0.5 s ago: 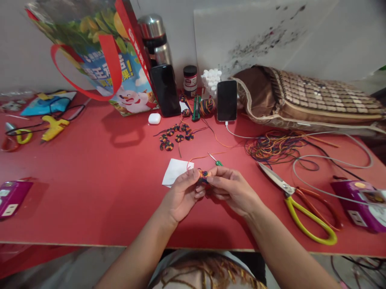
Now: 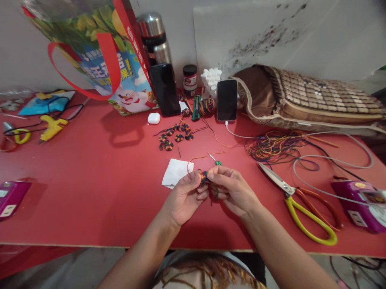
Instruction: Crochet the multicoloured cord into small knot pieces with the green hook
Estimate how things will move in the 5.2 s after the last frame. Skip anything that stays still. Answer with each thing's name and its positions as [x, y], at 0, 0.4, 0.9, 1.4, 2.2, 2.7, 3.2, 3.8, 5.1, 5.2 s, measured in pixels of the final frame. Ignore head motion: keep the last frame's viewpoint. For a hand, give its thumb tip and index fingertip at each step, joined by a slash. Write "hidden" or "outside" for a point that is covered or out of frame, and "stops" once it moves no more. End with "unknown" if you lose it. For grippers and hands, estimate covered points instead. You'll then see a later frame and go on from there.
left hand: [205, 176]/[200, 178] [203, 170]/[198, 174] [204, 168]/[199, 173] [203, 165]/[201, 172] [207, 172]/[203, 175] [202, 168]/[201, 175] [208, 176]/[202, 180] [204, 174]/[201, 178] [211, 179]/[205, 182] [211, 180]/[206, 183]
right hand: [207, 174]/[211, 180] [203, 182]/[204, 181] [208, 177]/[207, 179] [206, 175]/[212, 178] [209, 180]/[211, 180] [211, 176]/[214, 178] [213, 180]/[215, 178] [211, 180]/[214, 181] [207, 181]/[211, 181] [207, 182]/[211, 183]

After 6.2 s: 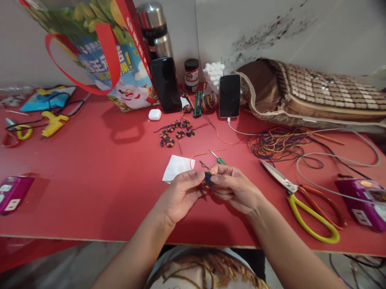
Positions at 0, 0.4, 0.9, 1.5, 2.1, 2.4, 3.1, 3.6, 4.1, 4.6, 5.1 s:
small multicoloured crochet piece: [207, 179] [209, 170] [207, 171] [204, 171] [204, 179] [205, 176] [207, 181] [203, 171] [209, 173] [205, 176] [206, 172]
left hand: [208, 173]/[206, 179] [207, 174]/[205, 175] [205, 170]/[205, 174] [203, 176]/[202, 173] [204, 174]/[203, 175] [204, 173]/[200, 175] [208, 179]/[205, 181] [203, 170]/[203, 170] [206, 186]/[211, 176] [204, 166]/[203, 162] [205, 169]/[196, 166]
right hand: [210, 177]/[213, 179] [214, 169]/[223, 175] [210, 175]/[212, 173] [209, 178]/[210, 174] [208, 179]/[209, 179] [208, 177]/[213, 178] [206, 181]/[211, 181] [218, 159]/[219, 167] [209, 171]/[208, 170] [205, 173]/[205, 160] [206, 172]/[206, 157]

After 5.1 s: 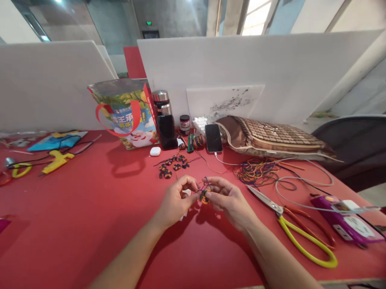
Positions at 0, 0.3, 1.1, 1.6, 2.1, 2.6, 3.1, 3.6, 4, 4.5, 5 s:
small multicoloured crochet piece: [204, 196] [205, 199] [198, 200] [198, 190] [196, 183] [194, 182] [195, 184] [195, 187] [193, 186] [191, 186] [189, 185]
left hand: [203, 193]/[195, 192] [192, 190]/[191, 195] [188, 188]/[185, 185] [188, 189]/[194, 191] [198, 185]/[198, 183] [195, 185]/[194, 181] [196, 185]/[194, 179] [196, 190]/[197, 180] [199, 188]/[196, 177] [195, 185]/[193, 174] [192, 183]/[191, 172]
right hand: [204, 193]/[203, 183] [203, 196]/[207, 171] [199, 198]/[190, 175] [197, 189]/[197, 176] [196, 187]/[198, 174] [196, 186]/[198, 177] [197, 188]/[198, 173] [196, 189]/[198, 175] [194, 189]/[197, 174] [219, 192]/[225, 192] [223, 198]/[219, 195]

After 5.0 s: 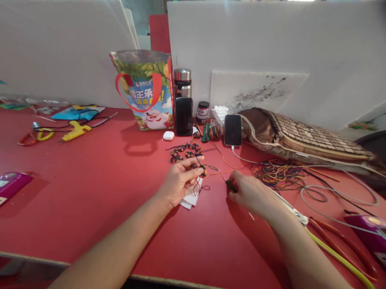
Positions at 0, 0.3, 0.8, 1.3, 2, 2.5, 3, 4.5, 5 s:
small multicoloured crochet piece: [203, 172] [201, 169] [197, 166] [197, 167] [199, 168] [204, 172] [203, 174] [202, 181] [205, 185]
green-handled crochet hook: [232, 186] [247, 169] [244, 168] [238, 166] [234, 168] [234, 160] [238, 181] [237, 179] [234, 170]
left hand: [207, 169]/[205, 159] [206, 170]/[202, 154] [200, 164]/[197, 149] [201, 165]/[197, 148] [202, 165]/[199, 148] [207, 170]/[203, 151] [208, 170]/[204, 151] [210, 177]/[190, 138] [212, 180]/[191, 140]
right hand: [234, 193]/[231, 189] [236, 168]/[241, 170] [248, 163]/[239, 163] [241, 162]/[232, 162] [237, 164]/[230, 166] [237, 156]/[229, 155] [240, 156]/[229, 182] [240, 161]/[228, 179] [239, 159]/[229, 166]

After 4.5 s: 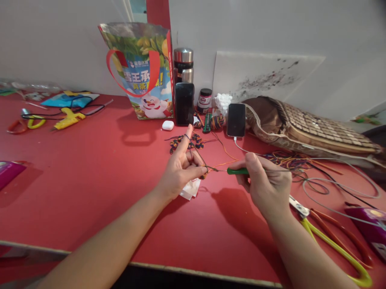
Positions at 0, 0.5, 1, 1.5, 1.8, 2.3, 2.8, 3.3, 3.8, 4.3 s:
small multicoloured crochet piece: [203, 173] [206, 177] [214, 176] [218, 174] [222, 175] [222, 170] [211, 171] [205, 172] [208, 167] [206, 169]
green-handled crochet hook: [241, 171] [239, 161] [236, 165] [234, 170] [238, 168] [241, 164] [230, 168] [226, 174] [232, 166] [231, 165]
left hand: [212, 168]/[191, 128] [214, 171]/[191, 129] [218, 173]/[188, 132] [195, 145]/[190, 125] [177, 142]/[182, 126] [202, 167]/[207, 167] [216, 165]/[220, 159] [210, 152]/[209, 164] [213, 163]/[209, 146] [212, 162]/[208, 140]
right hand: [246, 152]/[231, 171] [245, 150]/[232, 157] [219, 171]/[227, 159] [218, 170]/[223, 166] [223, 168]/[230, 166] [225, 162]/[233, 158] [216, 167]/[224, 164] [212, 171]/[218, 170] [228, 161]/[225, 151] [229, 162]/[223, 154]

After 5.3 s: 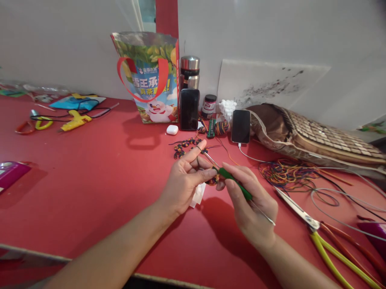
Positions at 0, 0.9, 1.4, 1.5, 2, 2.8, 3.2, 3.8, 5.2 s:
small multicoloured crochet piece: [213, 177] [210, 178] [207, 177] [206, 178] [202, 183] [215, 180] [213, 177] [204, 175] [209, 183]
green-handled crochet hook: [235, 183] [239, 179] [246, 179] [248, 179] [256, 180] [242, 175] [242, 176] [244, 178] [244, 181]
left hand: [221, 169]/[208, 139] [219, 172]/[213, 142] [216, 171]/[213, 143] [214, 173]/[215, 144] [209, 179]/[222, 155] [225, 177]/[220, 151] [220, 168]/[216, 145] [212, 167]/[212, 148] [219, 179]/[223, 160]
right hand: [226, 183]/[223, 165] [232, 179]/[225, 166] [243, 176]/[233, 167] [246, 175]/[235, 167] [255, 176]/[243, 172] [241, 170]/[232, 166] [237, 170]/[229, 164] [240, 174]/[231, 166] [243, 175]/[232, 170]

